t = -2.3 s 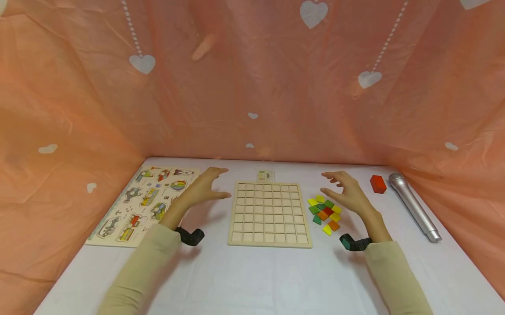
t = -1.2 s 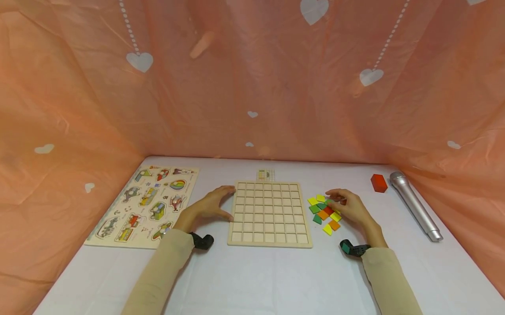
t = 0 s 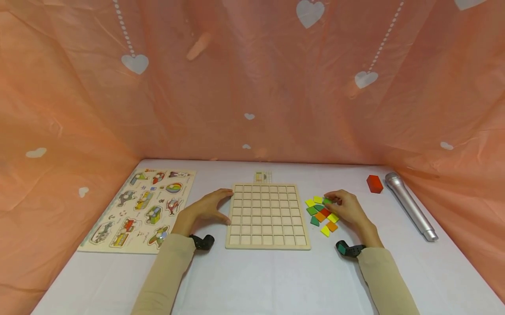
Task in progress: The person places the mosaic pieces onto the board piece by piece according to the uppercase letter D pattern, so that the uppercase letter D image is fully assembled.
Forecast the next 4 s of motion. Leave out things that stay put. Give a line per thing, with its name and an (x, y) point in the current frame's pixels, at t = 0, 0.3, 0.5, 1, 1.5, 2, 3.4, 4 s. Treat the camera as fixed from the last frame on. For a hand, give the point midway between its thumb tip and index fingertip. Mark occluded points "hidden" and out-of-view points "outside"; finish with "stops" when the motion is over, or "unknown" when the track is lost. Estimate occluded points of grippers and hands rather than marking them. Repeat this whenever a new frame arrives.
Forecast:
light green square tile: (327, 201) (311, 189) (290, 185) (252, 190) (247, 195) stops
right hand: (322, 200) (306, 189) (285, 185) (247, 191) (242, 195) (242, 195) (307, 214) (309, 208)

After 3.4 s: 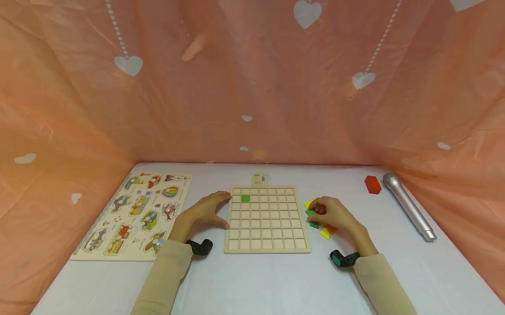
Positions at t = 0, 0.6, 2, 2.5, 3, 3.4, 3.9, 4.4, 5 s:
light green square tile: (311, 213) (314, 209) (258, 194) (254, 198) stops
yellow square tile: (308, 205) (308, 205) (308, 205) (308, 205) (308, 205) (308, 205) (308, 205) (307, 203) (285, 188)
right hand: (306, 216) (308, 210) (252, 195) (250, 198) (251, 196) (275, 186) (303, 198) (303, 203) (280, 189)

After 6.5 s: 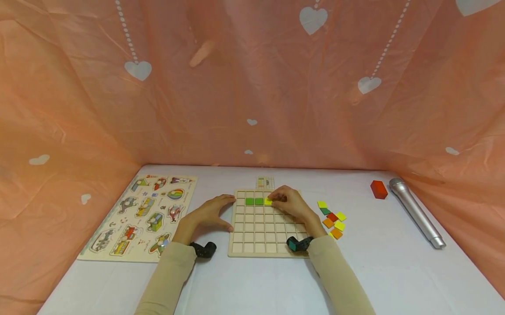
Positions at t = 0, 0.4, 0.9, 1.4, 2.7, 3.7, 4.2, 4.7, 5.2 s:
dark green quarter-circle tile: (319, 228) (319, 228) (319, 228) (318, 225) (279, 205) (277, 210) stops
right hand: (267, 201) (290, 201) (312, 221) (313, 226) (273, 207) (274, 210) (295, 205) (329, 213) (328, 218)

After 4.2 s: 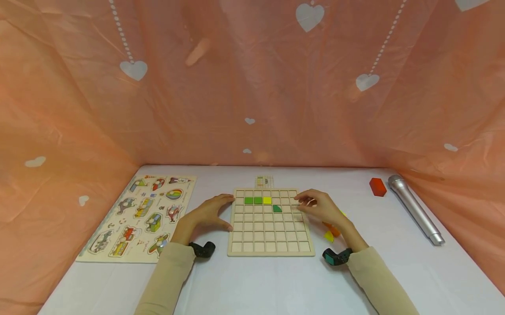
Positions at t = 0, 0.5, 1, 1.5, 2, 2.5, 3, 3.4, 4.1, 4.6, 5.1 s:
red square tile: (331, 216) (331, 216) (331, 215) (330, 214) (326, 207) (297, 198) (279, 207) (278, 215) stops
right hand: (294, 204) (328, 211) (327, 216) (326, 215) (321, 209) (293, 199) (275, 209) (274, 215) (279, 209) (315, 204) (318, 210)

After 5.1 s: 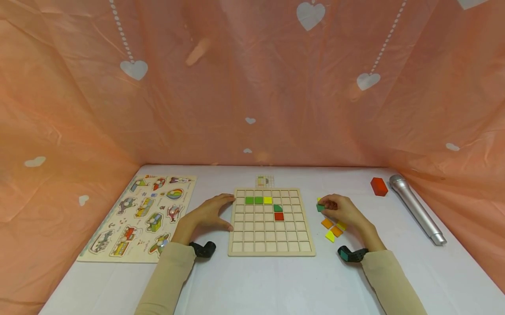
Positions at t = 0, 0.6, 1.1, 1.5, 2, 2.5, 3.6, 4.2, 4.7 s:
dark green quarter-circle tile: (320, 207) (317, 210) (301, 213) (289, 220) (285, 223) (285, 225) (279, 224) stops
right hand: (319, 209) (314, 211) (298, 215) (285, 222) (281, 221) (281, 226) (280, 218) (315, 200) (321, 222)

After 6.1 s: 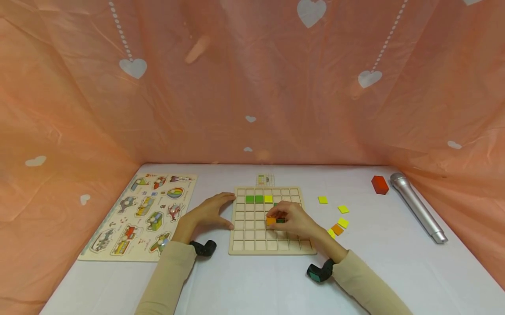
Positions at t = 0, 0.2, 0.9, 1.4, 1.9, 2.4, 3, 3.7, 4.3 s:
orange square tile: (271, 220) (270, 222) (288, 209) (319, 208) (320, 213) stops
yellow square tile: (331, 235) (331, 235) (331, 235) (331, 235) (331, 235) (326, 230) (314, 222) (271, 233) (270, 233)
right hand: (266, 223) (265, 223) (285, 210) (315, 210) (321, 225) (321, 233) (308, 225) (265, 235) (266, 234)

